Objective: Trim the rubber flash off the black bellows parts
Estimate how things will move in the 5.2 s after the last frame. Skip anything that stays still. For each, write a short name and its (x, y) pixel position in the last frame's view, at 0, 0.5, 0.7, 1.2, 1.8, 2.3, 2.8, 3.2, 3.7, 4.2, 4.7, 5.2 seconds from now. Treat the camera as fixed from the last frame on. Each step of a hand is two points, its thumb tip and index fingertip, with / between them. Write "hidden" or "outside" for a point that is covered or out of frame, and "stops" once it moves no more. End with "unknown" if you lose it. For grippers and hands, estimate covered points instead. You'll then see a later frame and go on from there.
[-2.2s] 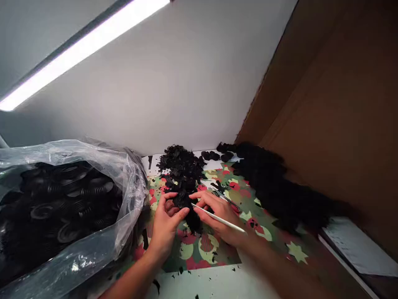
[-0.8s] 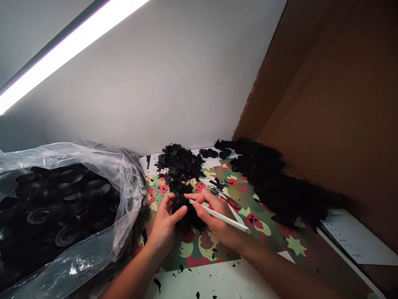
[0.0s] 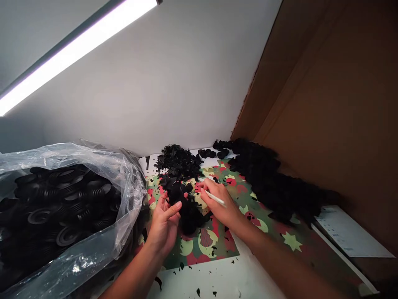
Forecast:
white trimming tool: (214, 198) (217, 220) (217, 221) (207, 240) (222, 208) (216, 221) (212, 227) (215, 198) (218, 222) (212, 231) (217, 205) (231, 201)
black rubber bellows: (175, 196) (174, 198) (175, 194) (179, 206) (177, 203) (176, 202) (174, 204) (171, 198) (178, 203) (183, 208) (180, 200) (181, 197)
right hand: (204, 188)/(205, 196) (193, 205)/(194, 213) (193, 205)/(192, 211) (194, 199)/(187, 208) (196, 196)/(194, 200) (194, 203)/(185, 199) (192, 203)/(186, 205) (203, 189)/(204, 197) (193, 207)/(192, 212) (192, 205)/(186, 209) (200, 192)/(197, 196) (206, 190)/(209, 198)

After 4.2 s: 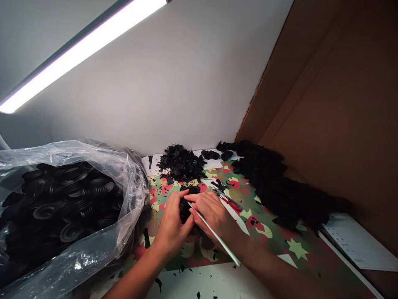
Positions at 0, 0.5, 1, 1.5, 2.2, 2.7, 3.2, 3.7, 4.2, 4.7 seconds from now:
white trimming tool: (214, 233) (219, 207) (234, 204) (215, 235) (235, 202) (226, 216) (186, 223) (202, 235) (204, 222) (197, 207)
black rubber bellows: (185, 208) (182, 200) (183, 198) (183, 202) (182, 197) (184, 196) (181, 201) (187, 206) (197, 202) (187, 177)
ragged black rubber molding sheet: (194, 216) (195, 213) (198, 214) (193, 215) (195, 211) (199, 209) (198, 215) (212, 225) (230, 239) (224, 220)
left hand: (189, 211)/(190, 193) (184, 200)/(180, 191) (187, 200)/(179, 192) (186, 205)/(183, 200) (183, 199)/(177, 194) (183, 199)/(175, 202) (181, 204)/(185, 191) (184, 197)/(185, 205) (207, 198)/(205, 202) (184, 169)/(188, 175)
right hand: (194, 207)/(187, 210) (202, 193)/(199, 198) (209, 191)/(211, 200) (193, 207)/(188, 212) (209, 186)/(207, 192) (205, 195)/(197, 195) (187, 198)/(187, 203) (191, 217)/(197, 223) (198, 195)/(202, 206) (195, 194)/(199, 202)

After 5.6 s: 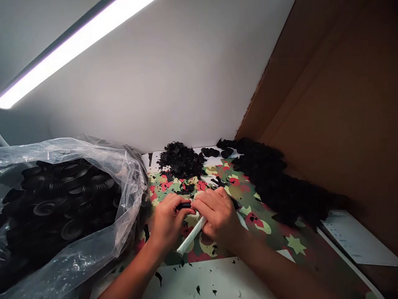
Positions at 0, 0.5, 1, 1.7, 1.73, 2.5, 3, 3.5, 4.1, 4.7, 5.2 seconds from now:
white trimming tool: (192, 235) (209, 190) (218, 205) (211, 212) (210, 213) (242, 200) (225, 229) (217, 213) (223, 225) (233, 208) (226, 225)
left hand: (187, 207)/(191, 208) (189, 207)/(185, 194) (192, 207)/(187, 194) (189, 207)/(181, 187) (189, 208)/(182, 188) (187, 207)/(187, 204) (188, 210)/(188, 207) (189, 213)/(190, 210) (189, 214)/(188, 213) (187, 208)/(185, 205) (184, 207)/(185, 206)
right hand: (202, 202)/(197, 214) (201, 182)/(204, 190) (192, 197)/(195, 207) (189, 201)/(189, 205) (188, 201)/(189, 205) (225, 191)/(198, 203) (192, 213)/(194, 220) (199, 195)/(197, 203) (192, 214)/(191, 218) (198, 196)/(202, 205) (193, 210)/(194, 216)

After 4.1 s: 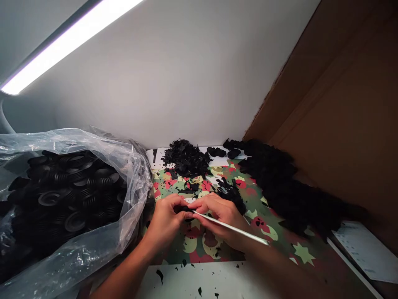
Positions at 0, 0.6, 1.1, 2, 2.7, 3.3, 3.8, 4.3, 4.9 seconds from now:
white trimming tool: (229, 227) (241, 210) (234, 228) (223, 188) (241, 235) (235, 240) (245, 208) (219, 191) (240, 187)
black rubber bellows: (183, 210) (185, 205) (184, 205) (194, 202) (188, 200) (186, 202) (187, 199) (189, 199) (182, 195)
left hand: (193, 212)/(192, 212) (192, 207)/(190, 204) (189, 206)/(190, 205) (197, 209)/(194, 201) (190, 201)/(188, 202) (191, 201)/(190, 203) (193, 202)/(189, 195) (195, 207)/(180, 178) (183, 191)/(186, 191)
right hand: (197, 214)/(195, 218) (204, 196)/(208, 204) (199, 210)/(200, 216) (200, 195)/(206, 208) (204, 208)/(204, 208) (201, 210)/(199, 218) (209, 192)/(207, 198) (195, 198)/(201, 208) (221, 182)/(207, 202)

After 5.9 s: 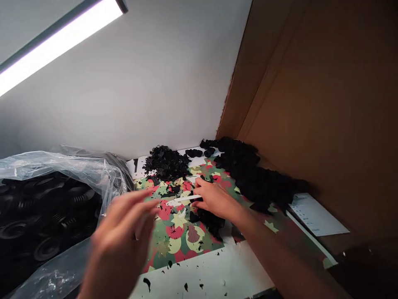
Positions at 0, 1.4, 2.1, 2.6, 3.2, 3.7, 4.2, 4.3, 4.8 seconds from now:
white trimming tool: (183, 199) (197, 227) (194, 191) (198, 191) (192, 201) (218, 168) (222, 185) (208, 184) (186, 193)
black rubber bellows: hidden (168, 210) (177, 207) (169, 207) (175, 208) (176, 215) (170, 200) (170, 200) (174, 207)
ragged black rubber molding sheet: (210, 218) (183, 221) (187, 220) (188, 218) (188, 220) (196, 218) (188, 218) (187, 218) (189, 222)
right hand: (194, 202)/(198, 203) (182, 202)/(174, 203) (182, 189)/(187, 197) (185, 187)/(184, 192) (187, 196)/(185, 199) (196, 170)/(198, 181) (203, 173)/(191, 185) (191, 183)/(183, 187) (186, 197)/(191, 204)

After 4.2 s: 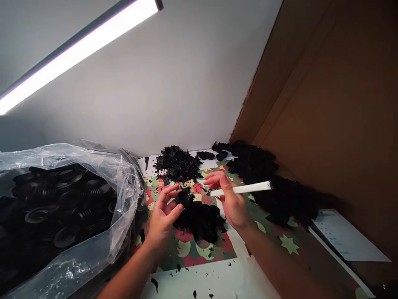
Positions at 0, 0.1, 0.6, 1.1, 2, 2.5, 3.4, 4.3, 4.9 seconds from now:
white trimming tool: (240, 189) (224, 186) (198, 194) (208, 184) (208, 202) (208, 193) (195, 217) (200, 205) (196, 209)
black rubber bellows: (183, 199) (182, 199) (187, 207) (174, 198) (194, 214) (185, 205) (181, 208) (188, 217) (183, 216)
ragged black rubber molding sheet: (202, 220) (202, 220) (203, 224) (202, 211) (198, 215) stops
left hand: (183, 203)/(178, 190) (183, 203)/(180, 191) (187, 210)/(182, 221) (174, 199)/(173, 183) (195, 219)/(197, 204) (191, 211)/(189, 197) (184, 209)/(186, 206) (197, 221)/(192, 221) (193, 219)/(191, 217)
right hand: (220, 175)/(205, 186) (207, 184)/(197, 187) (198, 198)/(203, 205) (201, 185)/(202, 193) (195, 198)/(189, 201) (188, 199)/(192, 210) (194, 203)/(190, 210) (198, 198)/(199, 207) (194, 207)/(190, 217)

